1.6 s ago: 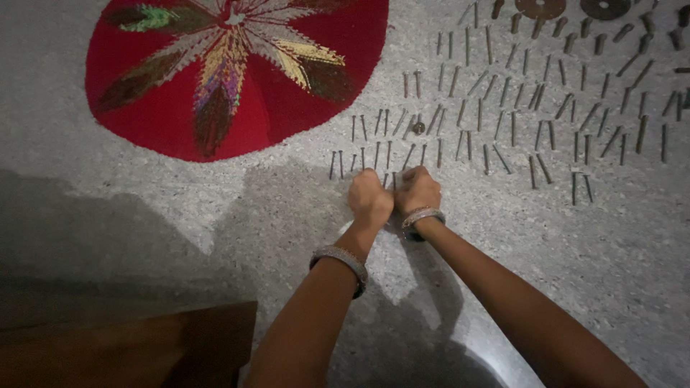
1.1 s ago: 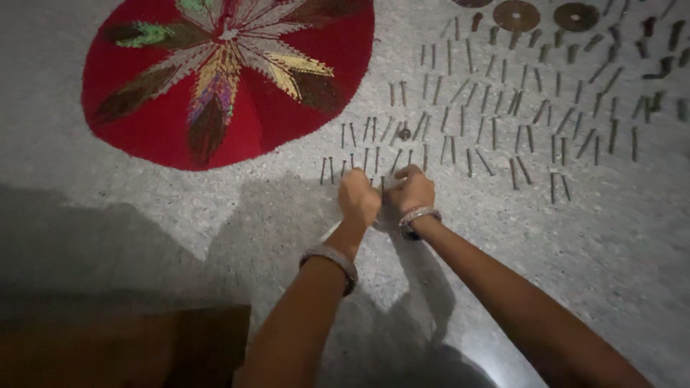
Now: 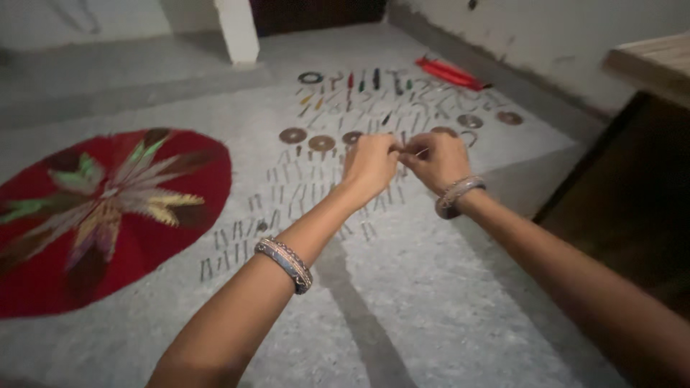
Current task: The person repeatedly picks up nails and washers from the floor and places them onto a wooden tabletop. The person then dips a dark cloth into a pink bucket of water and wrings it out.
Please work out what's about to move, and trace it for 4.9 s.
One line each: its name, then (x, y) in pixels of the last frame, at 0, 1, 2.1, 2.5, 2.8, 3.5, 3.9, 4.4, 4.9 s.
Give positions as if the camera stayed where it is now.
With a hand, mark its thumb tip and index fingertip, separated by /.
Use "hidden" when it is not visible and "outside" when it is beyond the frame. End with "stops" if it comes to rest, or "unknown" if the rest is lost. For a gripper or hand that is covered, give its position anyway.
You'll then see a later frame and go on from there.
left hand: (397, 152)/(400, 149) outside outside outside outside outside outside outside outside
right hand: (401, 157)/(409, 151) outside outside outside outside outside outside outside outside

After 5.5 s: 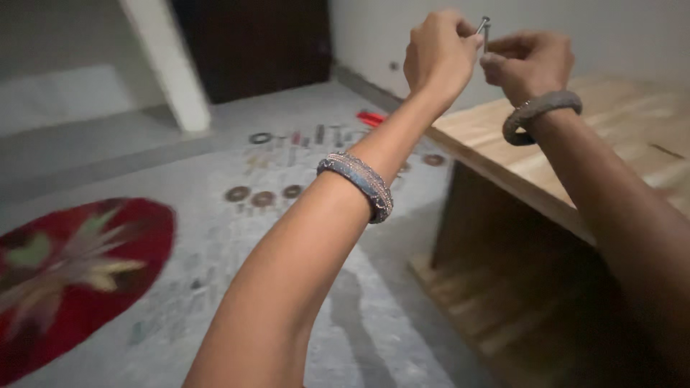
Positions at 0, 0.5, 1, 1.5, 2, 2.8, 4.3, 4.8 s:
dark steel nail: (486, 37) (286, 79) (198, 186) (165, 264) (177, 321) (185, 339) hidden hidden
silver steel nail: (481, 27) (272, 74) (182, 185) (158, 269) (169, 322) (166, 339) hidden hidden
left hand: (479, 37)/(469, 39) (270, 81)/(268, 81) (173, 191)/(181, 195) (151, 277)/(155, 278) (163, 334)/(165, 333) (163, 344)/(163, 342) (195, 261)/(200, 260) (256, 217)/(259, 217)
right hand: (488, 56)/(492, 46) (288, 90)/(297, 90) (199, 189)/(203, 183) (168, 270)/(170, 264) (176, 325)/(178, 318) (188, 336)/(191, 334) (209, 258)/(211, 257) (267, 211)/(269, 205)

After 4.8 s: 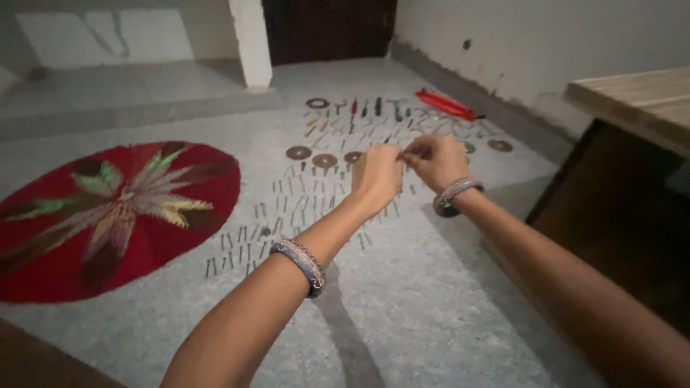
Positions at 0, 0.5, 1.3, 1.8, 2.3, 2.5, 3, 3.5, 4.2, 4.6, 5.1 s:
left hand: (399, 162)/(400, 163) (603, 111)/(608, 106) outside outside outside outside outside outside outside outside outside
right hand: (407, 158)/(408, 152) (634, 93)/(636, 85) outside outside outside outside outside outside outside outside outside

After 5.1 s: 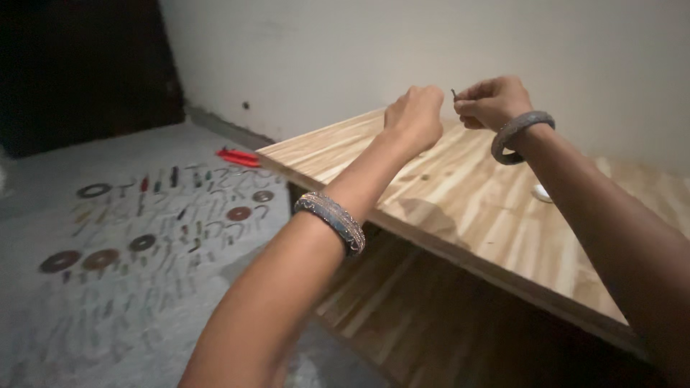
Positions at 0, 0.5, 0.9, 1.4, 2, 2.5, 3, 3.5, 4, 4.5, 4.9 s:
short dark nail: (455, 95) (313, 121) (211, 155) (104, 196) (13, 272) (22, 348) outside outside hidden hidden hidden
left hand: (425, 117)/(433, 111) (288, 149)/(295, 135) (189, 182)/(192, 171) (79, 231)/(83, 214) outside outside outside outside outside outside/(7, 312) (79, 230)/(93, 220)
right hand: (457, 103)/(459, 102) (308, 131)/(313, 129) (202, 165)/(210, 165) (93, 209)/(102, 206) outside/(6, 277) (12, 357)/(21, 344) outside outside outside/(34, 386) (14, 306)/(25, 303) (94, 219)/(108, 215)

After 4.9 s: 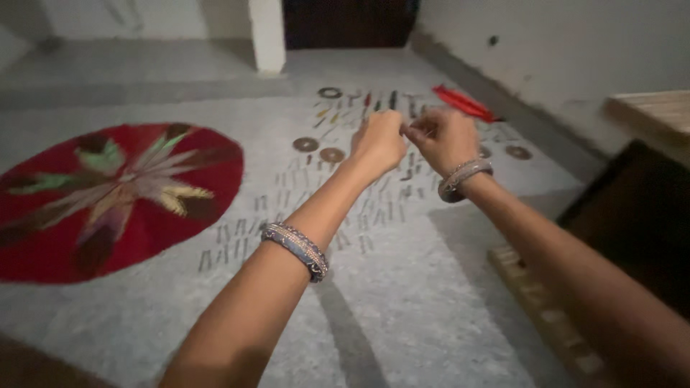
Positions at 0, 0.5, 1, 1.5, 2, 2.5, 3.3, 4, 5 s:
long rusty nail: hidden outside outside outside outside outside outside (402, 170) (277, 246)
left hand: (396, 139)/(404, 132) (625, 58)/(631, 51) outside outside outside outside (553, 103)/(566, 91) (376, 189)/(379, 184) (279, 238)/(280, 233)
right hand: (407, 131)/(416, 130) (646, 48)/(654, 44) outside outside outside outside (606, 52)/(604, 53) (418, 170)/(420, 173) (295, 251)/(298, 251)

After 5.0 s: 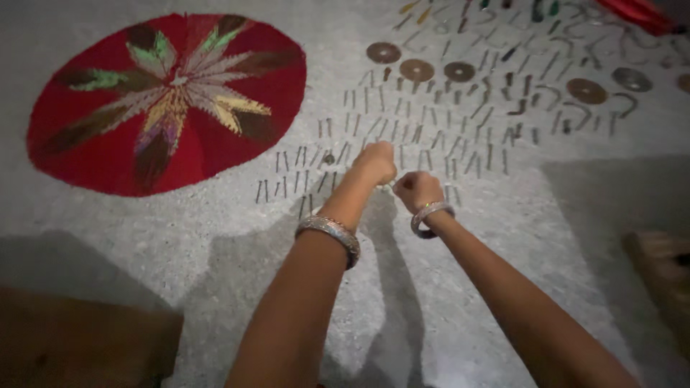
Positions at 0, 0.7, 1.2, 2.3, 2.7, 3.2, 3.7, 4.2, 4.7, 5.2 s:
long rusty nail: (389, 185) (372, 191) hidden hidden hidden hidden hidden hidden hidden hidden
left hand: (386, 170)/(386, 162) (369, 180)/(368, 173) (370, 177)/(370, 169) (677, 88)/outside outside unknown
right hand: (398, 188)/(401, 187) (373, 198)/(376, 197) (376, 190)/(380, 190) outside outside unknown

